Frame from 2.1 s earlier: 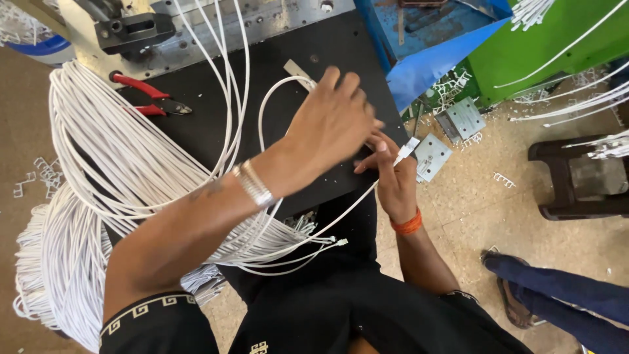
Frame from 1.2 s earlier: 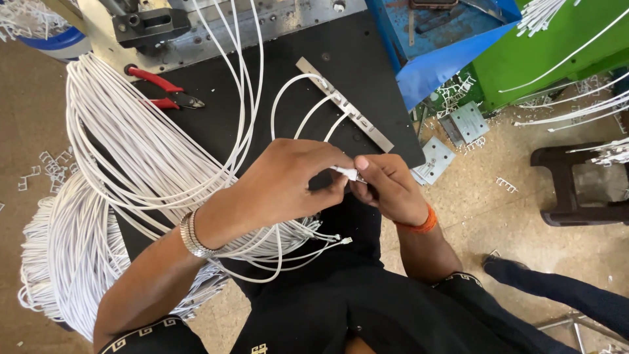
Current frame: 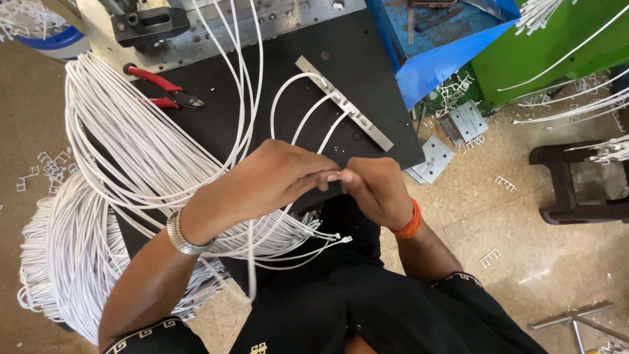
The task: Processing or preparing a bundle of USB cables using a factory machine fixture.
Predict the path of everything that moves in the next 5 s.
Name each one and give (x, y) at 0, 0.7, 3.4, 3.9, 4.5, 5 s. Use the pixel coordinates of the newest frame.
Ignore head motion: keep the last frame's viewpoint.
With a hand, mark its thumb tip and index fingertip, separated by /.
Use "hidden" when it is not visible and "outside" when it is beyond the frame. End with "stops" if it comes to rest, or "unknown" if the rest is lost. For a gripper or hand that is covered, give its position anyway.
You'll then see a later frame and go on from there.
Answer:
white USB cable: (252, 251) (271, 247) (332, 184) stops
white plastic runner strip: hidden hidden hidden (232, 45) (209, 43) outside
left hand: (331, 184)/(335, 177) (339, 179)/(335, 170) outside (164, 49)/(147, 21) (173, 55)/(170, 43) (50, 54)/(22, 38)
right hand: (341, 172)/(349, 183) (354, 158)/(355, 196) (369, 137)/(386, 133) (356, 17)/(361, 16) outside unknown

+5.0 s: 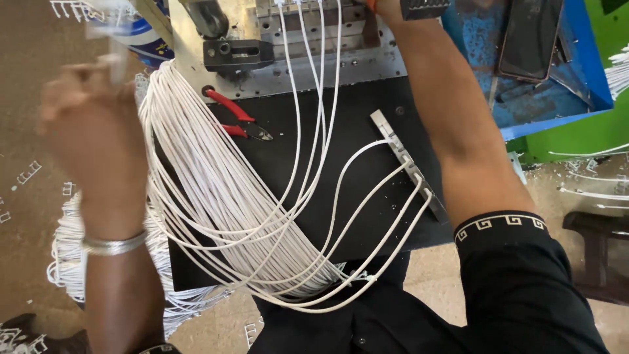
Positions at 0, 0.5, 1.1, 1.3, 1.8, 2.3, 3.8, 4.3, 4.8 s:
slotted metal fixture bar: (409, 164) (409, 164) (409, 164) (409, 164) (409, 164) (413, 143) outside (311, 7) hidden
slotted metal fixture bar: hidden hidden (414, 74) (414, 108) (403, 128) (421, 126) stops
white USB cable: (399, 246) (399, 246) (399, 246) (399, 246) (399, 246) (372, 239) (343, 149) (349, 154) (357, 153)
set of three white USB cables: (349, 226) (349, 226) (349, 226) (349, 226) (349, 226) (332, 211) (330, 147) (337, 153) (343, 154)
bunch of four white USB cables: (312, 162) (300, 179) (174, 353) (189, 343) hidden hidden hidden hidden hidden
left hand: (141, 91)/(121, 75) (293, 104)/(294, 127) outside outside (211, 351)/(237, 353) (334, 222)/(326, 174) (305, 35)/(292, 2) (290, 36)/(290, 12) (293, 39)/(284, 14)

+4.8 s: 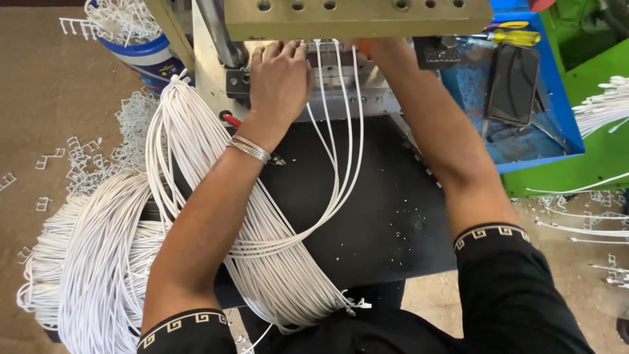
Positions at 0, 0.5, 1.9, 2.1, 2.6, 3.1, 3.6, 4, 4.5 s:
slotted metal fixture bar: (410, 143) (410, 143) (410, 143) (410, 143) (410, 143) (410, 143) (410, 143) (407, 161) (410, 181)
white USB cable: (357, 175) (353, 174) (341, 176) stops
set of three white USB cables: (342, 175) (340, 174) (327, 172) stops
left hand: (306, 66)/(300, 43) (316, 64)/(307, 31) outside/(314, 1) (313, 9)/(313, 20) (151, 173)/(155, 165) (249, 275)/(250, 261) (252, 281)/(253, 271) (244, 299)/(242, 306) (259, 319)/(257, 314)
right hand: (340, 18)/(343, 11) (316, 16)/(320, 13) (390, 234)/(392, 228) (389, 235)/(391, 229) (388, 237)/(389, 232) (394, 261)/(409, 226) (413, 256)/(417, 222) (427, 199)/(431, 182) (321, 319)/(307, 308)

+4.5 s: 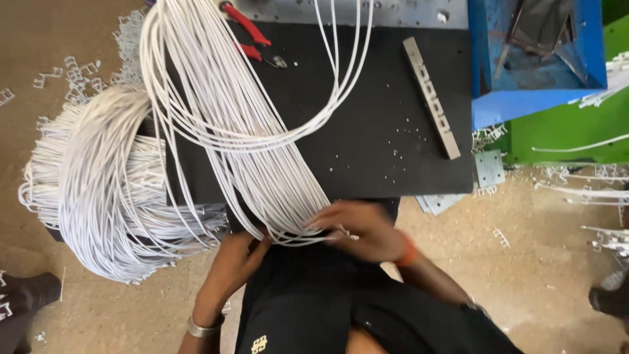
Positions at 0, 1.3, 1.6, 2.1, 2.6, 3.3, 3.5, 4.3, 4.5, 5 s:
slotted metal fixture bar: (431, 98) (431, 98) (431, 98) (431, 98) (431, 98) (431, 98) (431, 98) (449, 113) (457, 118) (471, 125)
white USB cable: hidden (457, 179) (452, 200) (476, 181) (437, 198) (418, 198) (413, 198) (428, 168) (418, 161) (406, 162)
white USB cable: hidden (445, 182) (429, 203) (436, 203) (441, 208) (434, 206) (425, 205) (444, 203) stops
white USB cable: hidden (436, 182) (414, 204) (415, 206) (417, 211) (413, 209) (406, 207) (421, 205) stops
white USB cable: hidden (456, 184) (443, 205) (451, 205) (461, 210) (454, 209) (443, 207) (461, 206) stops
left hand: (270, 239)/(267, 236) (400, 211)/(383, 211) (411, 192)/(400, 179) (434, 124)/(451, 108) (424, 164)/(442, 146) (413, 167)/(421, 161) (415, 165)/(432, 151) (425, 90)/(450, 75) (434, 81)/(439, 78) (428, 82)/(421, 86)
right hand: (333, 233)/(320, 220) (495, 161)/(463, 141) (454, 160)/(435, 151) (491, 153)/(465, 158) (443, 155)/(431, 174) (431, 161)/(418, 176) (431, 151)/(415, 174) (475, 166)/(453, 163) (473, 167)/(447, 170) (464, 167)/(443, 173)

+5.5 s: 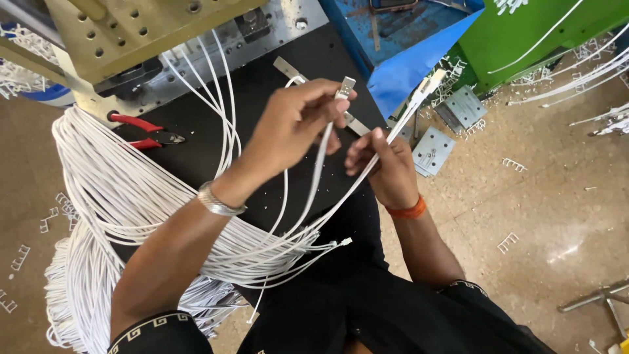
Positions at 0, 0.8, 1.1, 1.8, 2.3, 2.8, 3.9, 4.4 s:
slotted metal fixture bar: (324, 101) (340, 104) (342, 105) (313, 105) stops
white USB cable: (314, 187) (293, 179) (293, 178) (286, 130) stops
white USB cable: (347, 195) (358, 191) (358, 191) (342, 192) (270, 212) (263, 214) (262, 214) (267, 232)
white USB cable: (349, 196) (365, 190) (366, 189) (347, 198) (324, 199) (319, 194) (340, 215) (332, 229)
left hand: (342, 110)/(353, 100) (310, 77)/(309, 82) (302, 81)/(301, 87) (382, 134)/(375, 131) (315, 149)/(332, 142) (273, 160)/(299, 158) (287, 169)/(302, 160) (299, 195)/(305, 175)
right hand: (373, 138)/(358, 151) (391, 132)/(362, 144) (389, 133)/(361, 147) (362, 149)/(346, 141) (353, 132)/(350, 131) (353, 121)/(368, 106) (386, 133)/(367, 155) (321, 171)/(324, 197)

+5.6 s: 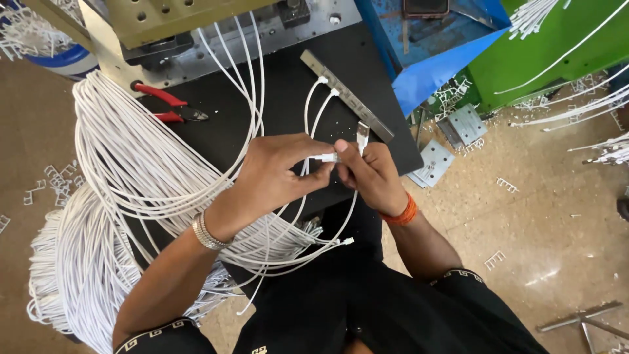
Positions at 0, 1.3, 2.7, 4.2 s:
white USB cable: (269, 226) (303, 194) (334, 117) (334, 117)
white USB cable: (352, 208) (379, 197) (298, 214) (297, 221)
left hand: (330, 165)/(330, 151) (346, 111)/(338, 115) (356, 160)/(346, 145) (347, 161)/(346, 147)
right hand: (344, 142)/(340, 174) (403, 129)/(375, 140) (367, 138)/(369, 171) (362, 137)/(357, 170)

